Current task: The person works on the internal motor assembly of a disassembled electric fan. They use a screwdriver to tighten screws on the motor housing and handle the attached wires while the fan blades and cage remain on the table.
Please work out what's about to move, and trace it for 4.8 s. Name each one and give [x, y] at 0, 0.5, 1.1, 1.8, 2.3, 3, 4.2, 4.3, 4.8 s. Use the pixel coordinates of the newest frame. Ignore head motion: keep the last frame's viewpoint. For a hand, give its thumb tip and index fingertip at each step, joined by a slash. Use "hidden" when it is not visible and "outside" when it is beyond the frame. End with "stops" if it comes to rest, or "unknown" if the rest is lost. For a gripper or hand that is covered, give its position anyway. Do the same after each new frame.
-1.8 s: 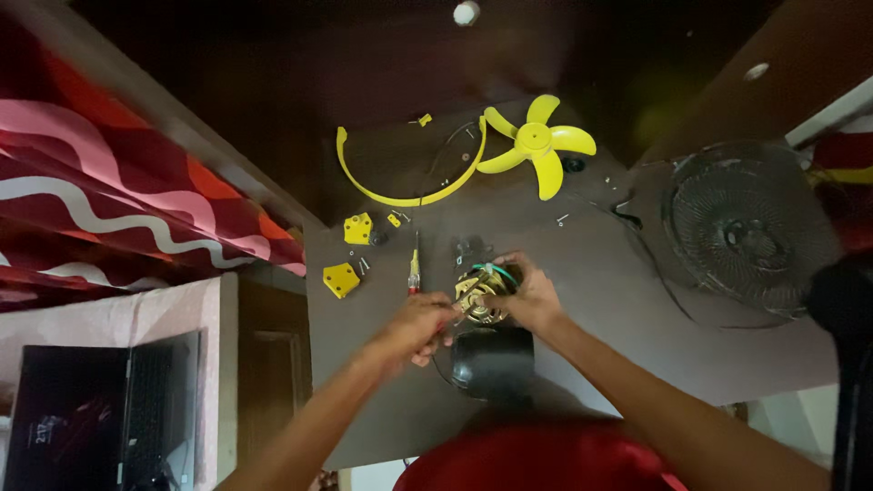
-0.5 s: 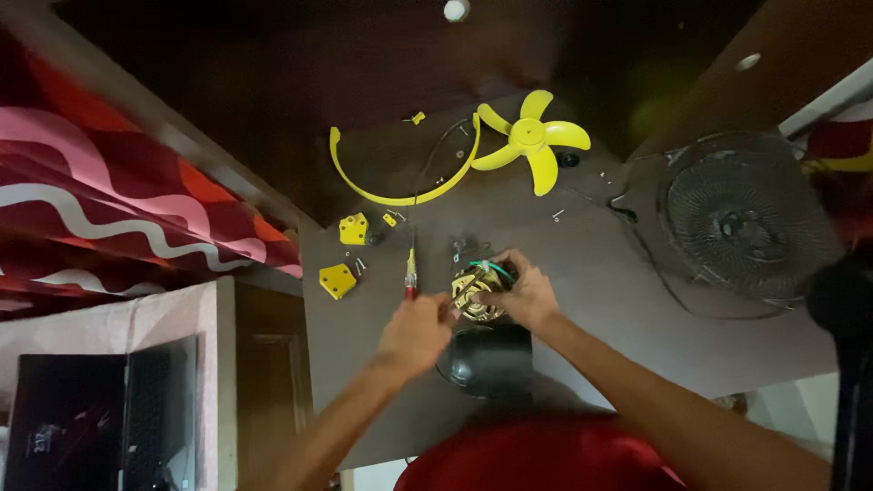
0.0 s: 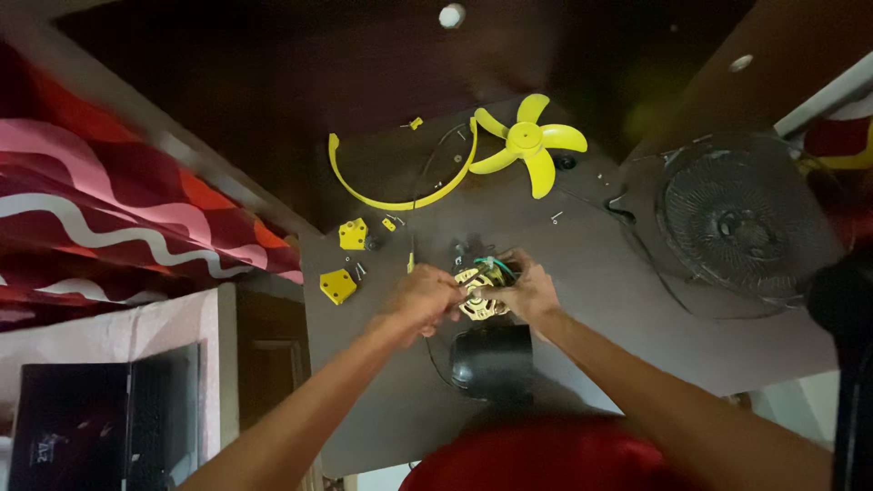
brass-colored fan motor: [482, 292] [484, 293] [482, 293] [485, 293] [487, 291] [490, 294] [489, 295] [494, 291] [501, 284]
orange-red handled screwdriver: [447, 304] [450, 304] [453, 304] hidden hidden hidden [452, 286] [440, 289] [409, 323]
left hand: [464, 292]/[466, 301] [459, 299]/[453, 296] [463, 291]/[455, 305] [457, 296]/[450, 298] [447, 305]/[446, 300] [475, 294]/[465, 282] [456, 288]/[449, 288] [445, 289]/[434, 295] [412, 336]/[411, 321]
right hand: [475, 295]/[495, 265] [476, 296]/[495, 265] [475, 300]/[494, 270] [478, 297]/[498, 269] [479, 295]/[499, 269] [483, 299]/[502, 269] [491, 300]/[511, 276] [497, 296]/[514, 278] [508, 280]/[517, 268]

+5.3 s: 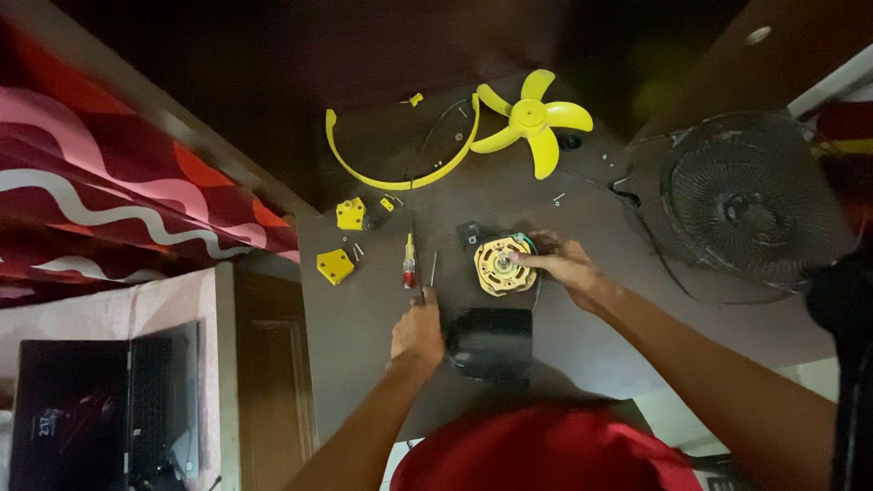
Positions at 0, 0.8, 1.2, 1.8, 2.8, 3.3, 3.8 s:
brass-colored fan motor: [506, 265] [512, 272] [508, 269] [508, 269] [508, 269] [506, 269] [525, 263]
orange-red handled screwdriver: [431, 288] [450, 260] stops
small black wired capacitor: [469, 233] [469, 233] [469, 233] [469, 233] [499, 204] [538, 215] [558, 200]
small silver screw: [558, 198] [558, 198] [558, 198] [549, 209] [561, 225] [568, 215] [537, 203]
left hand: [430, 332]/[423, 294] [462, 291]/[447, 276] [463, 296]/[448, 281] [466, 272]/[461, 267] [486, 221]/[484, 212] [526, 231]/[538, 214] [511, 250]/[509, 218]
right hand: [515, 260]/[521, 241] [533, 267]/[544, 254] [555, 203]/[567, 185] [560, 221]/[554, 211] [558, 239]/[554, 231] [566, 232]/[563, 222] [544, 220]/[534, 212]

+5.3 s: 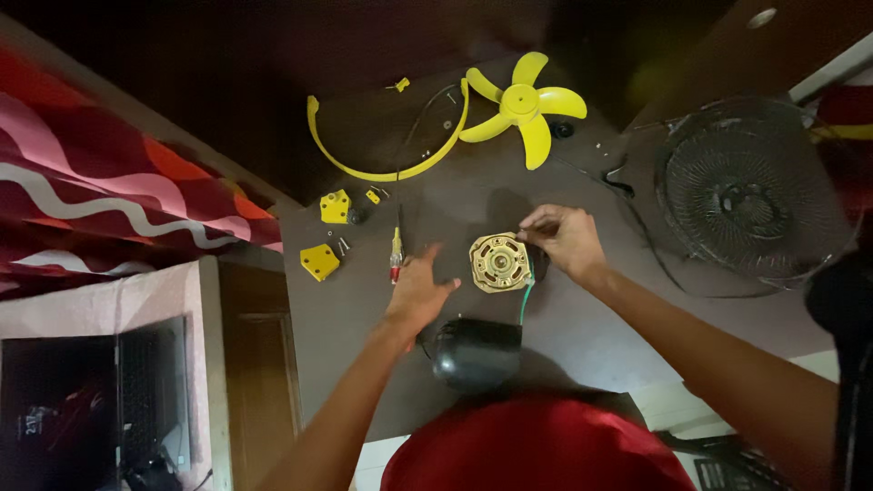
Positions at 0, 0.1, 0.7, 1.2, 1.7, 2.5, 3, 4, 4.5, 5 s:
orange-red handled screwdriver: [425, 265] [425, 265] [425, 265] [414, 266] [417, 268] [424, 250] [391, 248] [394, 249] [391, 253] [412, 250]
left hand: [457, 285]/[438, 244] [458, 283]/[441, 242] [433, 276]/[420, 252] [432, 282]/[415, 275] [424, 288]/[418, 279] [437, 265]/[423, 264] [441, 241]/[435, 235] [439, 244]/[437, 235] [440, 246]/[440, 237] [448, 227]/[438, 216]
right hand: [521, 236]/[524, 229] [517, 237]/[520, 232] [529, 238]/[522, 229] [552, 211]/[561, 199] [556, 211]/[558, 203] [459, 289]/[522, 250] [492, 289]/[501, 227] [503, 301]/[474, 244] stops

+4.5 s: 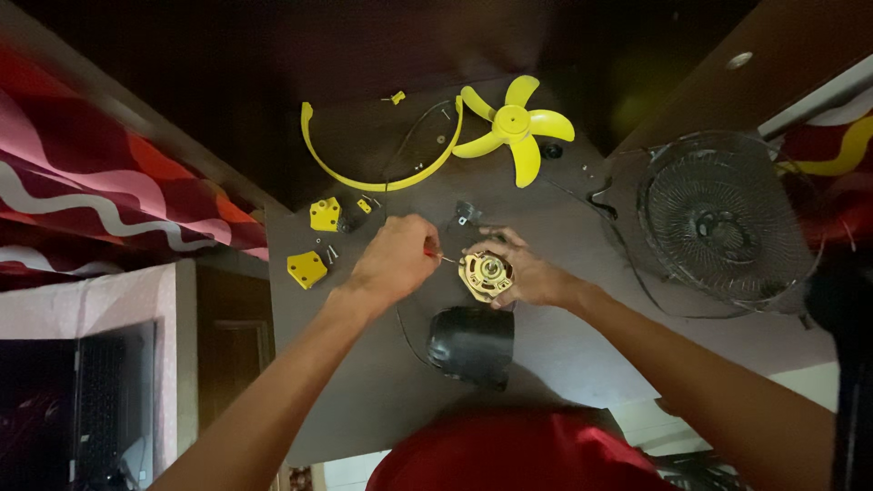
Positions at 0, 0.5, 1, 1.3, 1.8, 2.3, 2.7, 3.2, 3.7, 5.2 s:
orange-red handled screwdriver: [432, 252] [445, 249] [451, 250] [454, 252] [454, 246] [456, 248] [455, 250] [457, 254] [450, 257] hidden
left hand: [436, 258]/[436, 249] [444, 239]/[434, 229] [456, 237]/[439, 230] [453, 245]/[461, 223] [455, 242]/[465, 219] [470, 228]/[471, 196] [466, 229]/[451, 202] [454, 249]/[454, 245] [446, 241]/[448, 226] [464, 250]/[465, 233]
right hand: [496, 316]/[466, 258] [494, 314]/[465, 255] [490, 310]/[463, 251] [478, 302]/[465, 246] [477, 293]/[479, 229] [486, 298]/[474, 234] [494, 297]/[469, 240] [496, 304]/[469, 249] stops

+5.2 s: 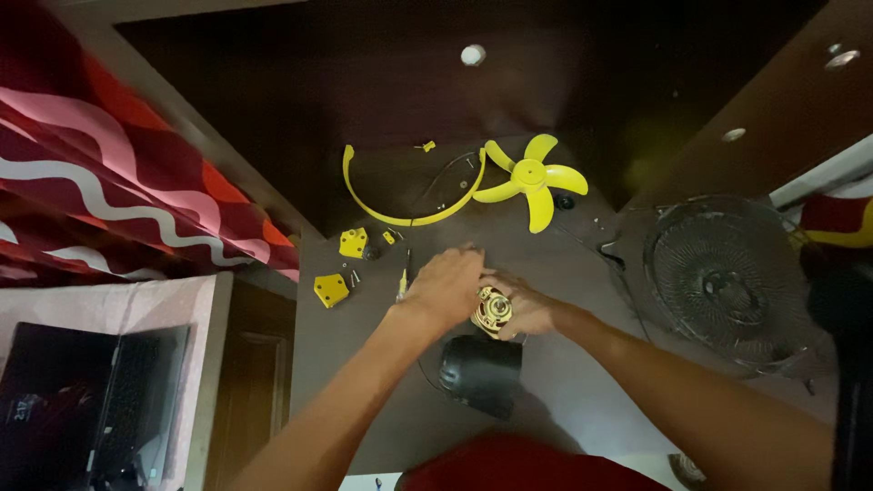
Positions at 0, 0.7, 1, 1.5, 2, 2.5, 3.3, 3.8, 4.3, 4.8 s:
left hand: [476, 284]/[477, 270] [469, 274]/[467, 259] [480, 288]/[476, 276] [473, 283]/[468, 271] [485, 276]/[460, 263] [459, 289]/[463, 262] [469, 289]/[470, 276] [473, 293]/[463, 241] [480, 283]/[466, 257] [463, 272]/[461, 260]

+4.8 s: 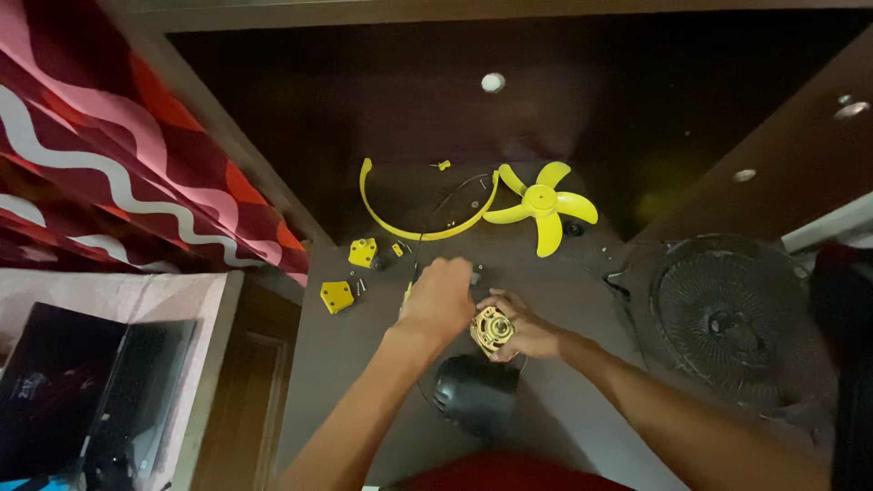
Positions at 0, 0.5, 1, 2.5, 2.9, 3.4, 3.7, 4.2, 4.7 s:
left hand: [464, 294]/[463, 282] [466, 291]/[448, 283] [466, 307]/[465, 289] [457, 309]/[459, 285] [463, 304]/[466, 296] [462, 306]/[467, 283] [458, 311]/[471, 296] [461, 318]/[465, 298] [466, 304]/[471, 285]

